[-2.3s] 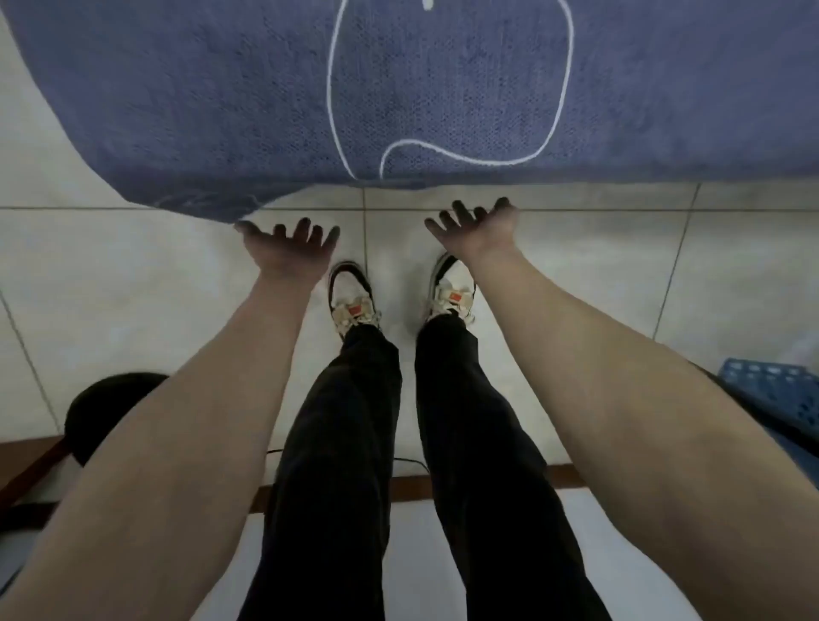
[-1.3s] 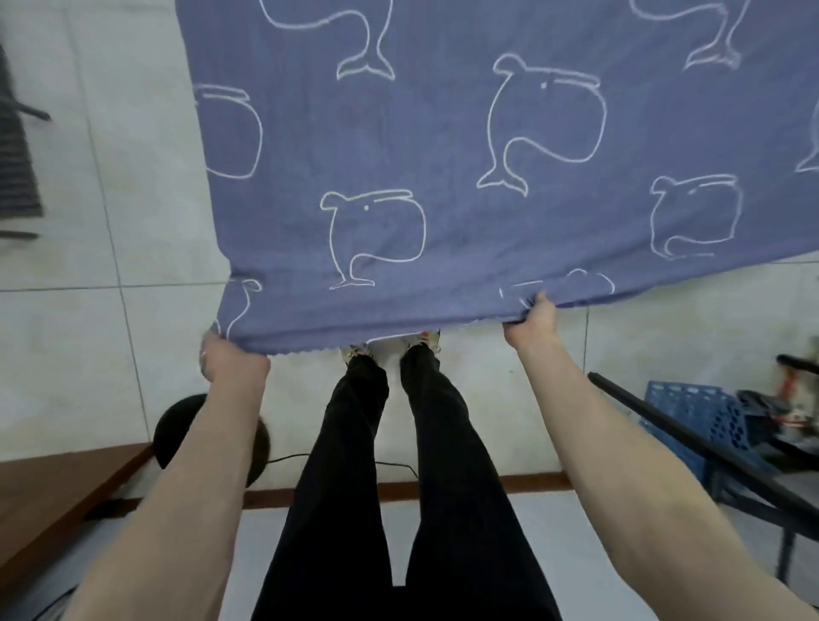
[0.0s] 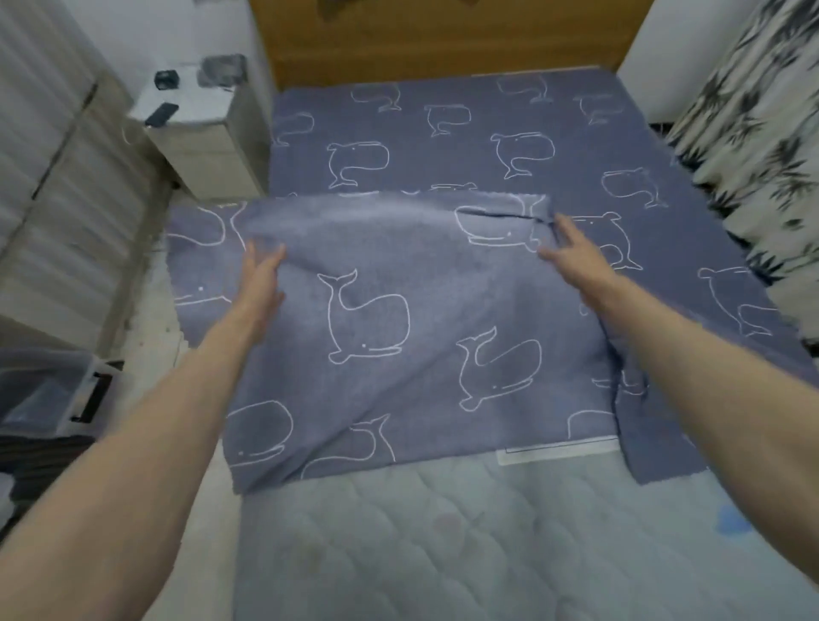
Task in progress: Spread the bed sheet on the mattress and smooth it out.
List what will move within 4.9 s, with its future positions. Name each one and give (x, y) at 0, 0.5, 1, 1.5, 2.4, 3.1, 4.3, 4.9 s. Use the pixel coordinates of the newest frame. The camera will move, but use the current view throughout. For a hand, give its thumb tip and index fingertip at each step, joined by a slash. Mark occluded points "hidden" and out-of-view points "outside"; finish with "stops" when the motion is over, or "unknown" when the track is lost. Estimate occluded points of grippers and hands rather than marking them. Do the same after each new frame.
blue whale-print bed sheet: (473, 256) (454, 259) (454, 259) (454, 259) (454, 259) (454, 259) (697, 218) (677, 112)

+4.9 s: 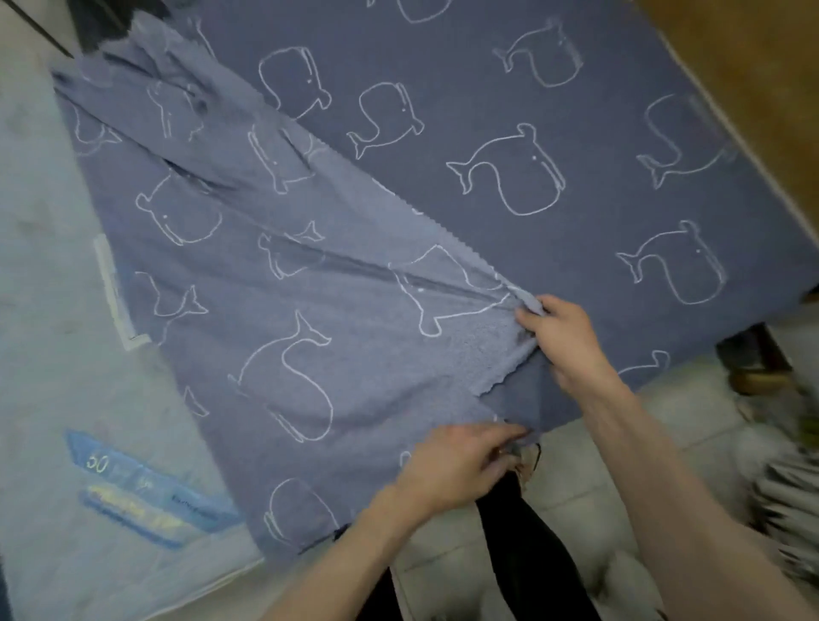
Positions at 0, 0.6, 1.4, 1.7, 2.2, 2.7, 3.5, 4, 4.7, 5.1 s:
blue whale-print bed sheet: (397, 230) (537, 168) (749, 194) (775, 219) (773, 224) (714, 234) (783, 208) (718, 225) (723, 233) (718, 233)
left hand: (518, 454)/(525, 432) (545, 249)/(545, 244) (728, 178)/(727, 177) (772, 168)/(761, 165) (763, 183)/(752, 173) (743, 183)/(733, 178) (749, 147)/(749, 144) (718, 158)/(712, 157) (772, 176)/(753, 175) (771, 175)/(751, 174)
right hand: (516, 314)/(516, 324) (703, 301)/(698, 301) outside/(818, 288) outside outside (817, 290)/(803, 289) outside outside outside/(815, 289) (816, 283)/(814, 287)

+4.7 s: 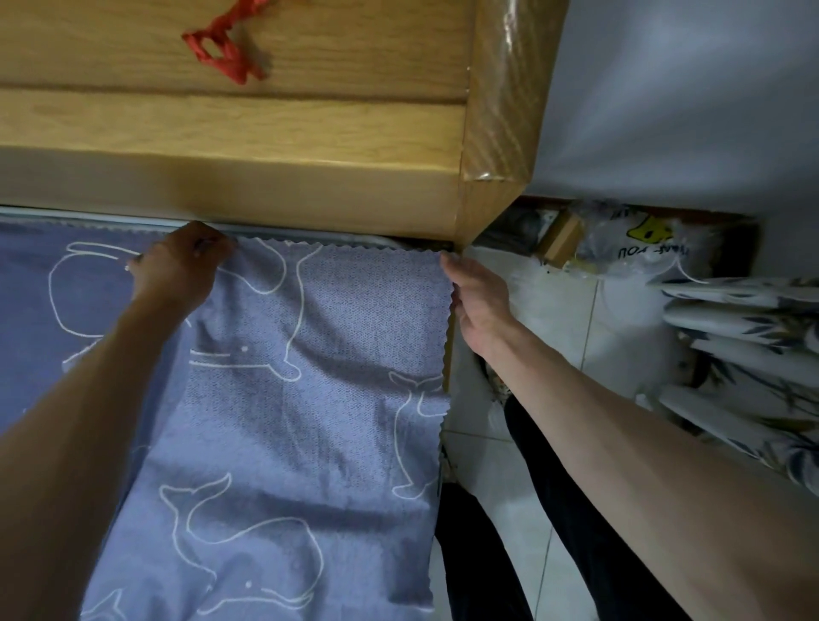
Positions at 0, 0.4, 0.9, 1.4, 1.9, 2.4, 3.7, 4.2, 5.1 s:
blue whale-print bed sheet: (256, 410) (256, 405) (214, 460) (268, 519) (315, 507) (318, 470) outside outside outside
left hand: (227, 239)/(221, 245) (228, 233)/(222, 242) (469, 492)/(404, 471) (403, 540)/(373, 510) (365, 568)/(365, 552) (409, 618)/(384, 589) outside outside outside
right hand: (434, 259)/(437, 261) (426, 260)/(432, 260) (419, 298)/(418, 297) (425, 298)/(436, 294) (427, 294)/(436, 285) (428, 286)/(432, 270) (404, 397)/(414, 384) (400, 460)/(410, 461) (400, 461)/(410, 444)

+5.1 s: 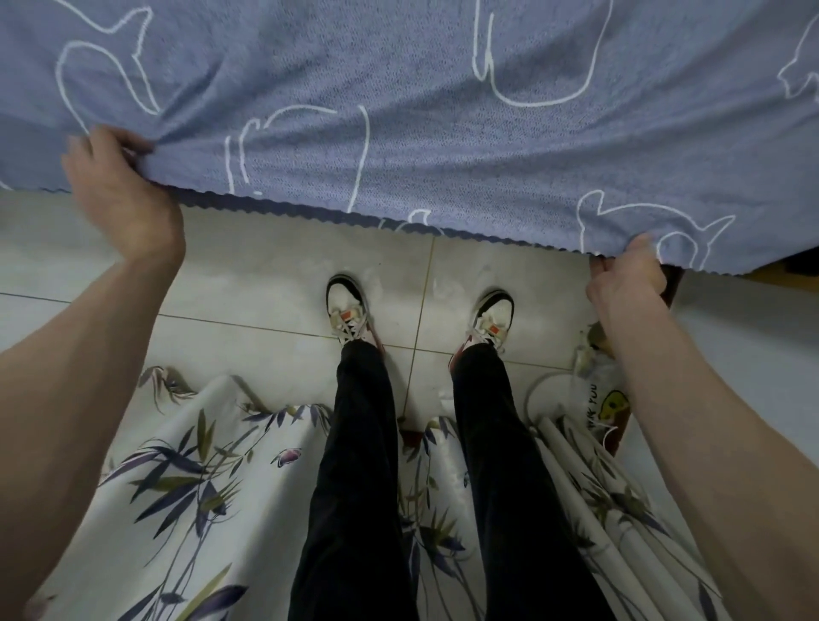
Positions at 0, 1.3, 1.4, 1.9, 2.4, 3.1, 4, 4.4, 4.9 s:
blue whale-print bed sheet: (409, 115) (284, 57) (267, 51) (201, 73) (217, 52) outside outside stops
left hand: (137, 174)/(145, 151) outside outside outside outside outside outside outside outside
right hand: (636, 222)/(626, 230) (385, 200)/(386, 210) (382, 201)/(388, 206) (374, 200)/(386, 194) (369, 215)/(388, 215) (360, 219)/(373, 208) outside outside outside

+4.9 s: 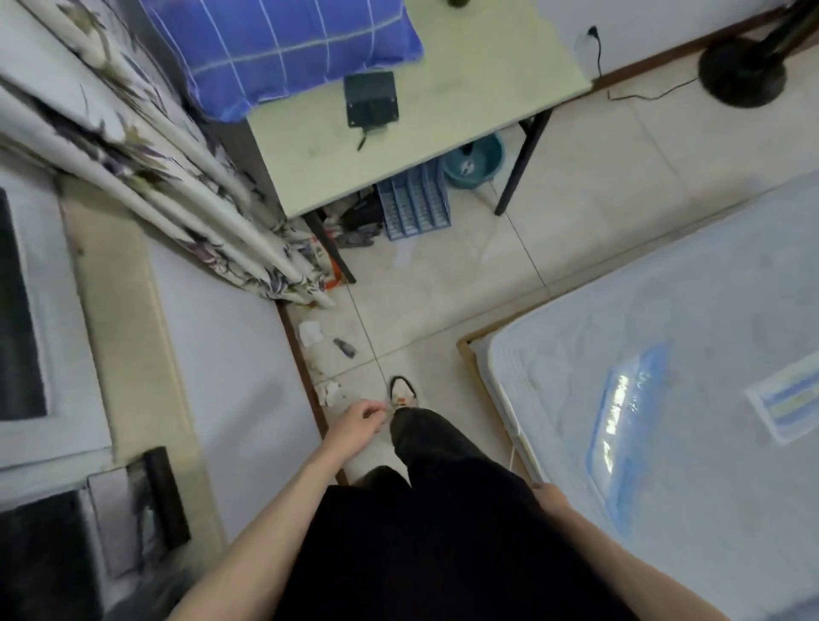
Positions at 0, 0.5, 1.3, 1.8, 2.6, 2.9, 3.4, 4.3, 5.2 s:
left hand: (383, 413)/(388, 410) (343, 241)/(341, 257) (728, 7)/(721, 17) outside outside outside outside outside outside
right hand: (526, 495)/(526, 509) (512, 156)/(503, 162) (800, 155)/(781, 161) outside outside outside outside outside outside

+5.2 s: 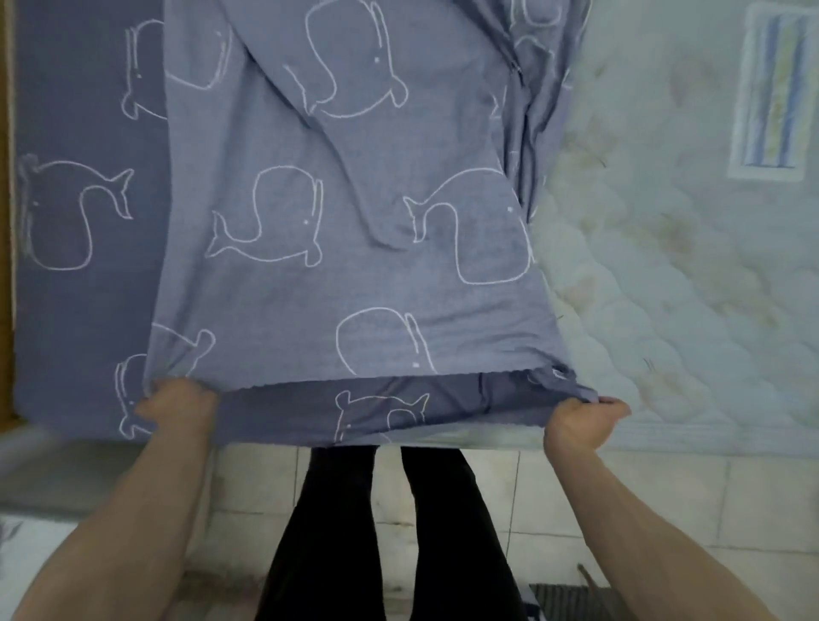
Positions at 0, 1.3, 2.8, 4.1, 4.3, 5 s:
blue whale-print bed sheet: (307, 211) (328, 247) (322, 291) (363, 374) (359, 375) (361, 385)
left hand: (185, 374)/(200, 369) (360, 373)/(358, 373) (311, 440)/(311, 438) (322, 440)/(321, 435) (316, 439)/(324, 432) (303, 461)/(298, 451)
right hand: (599, 388)/(587, 393) (539, 477)/(523, 458) (519, 531)/(495, 504) (477, 469)/(479, 463) (488, 477)/(485, 474) (488, 494)/(495, 502)

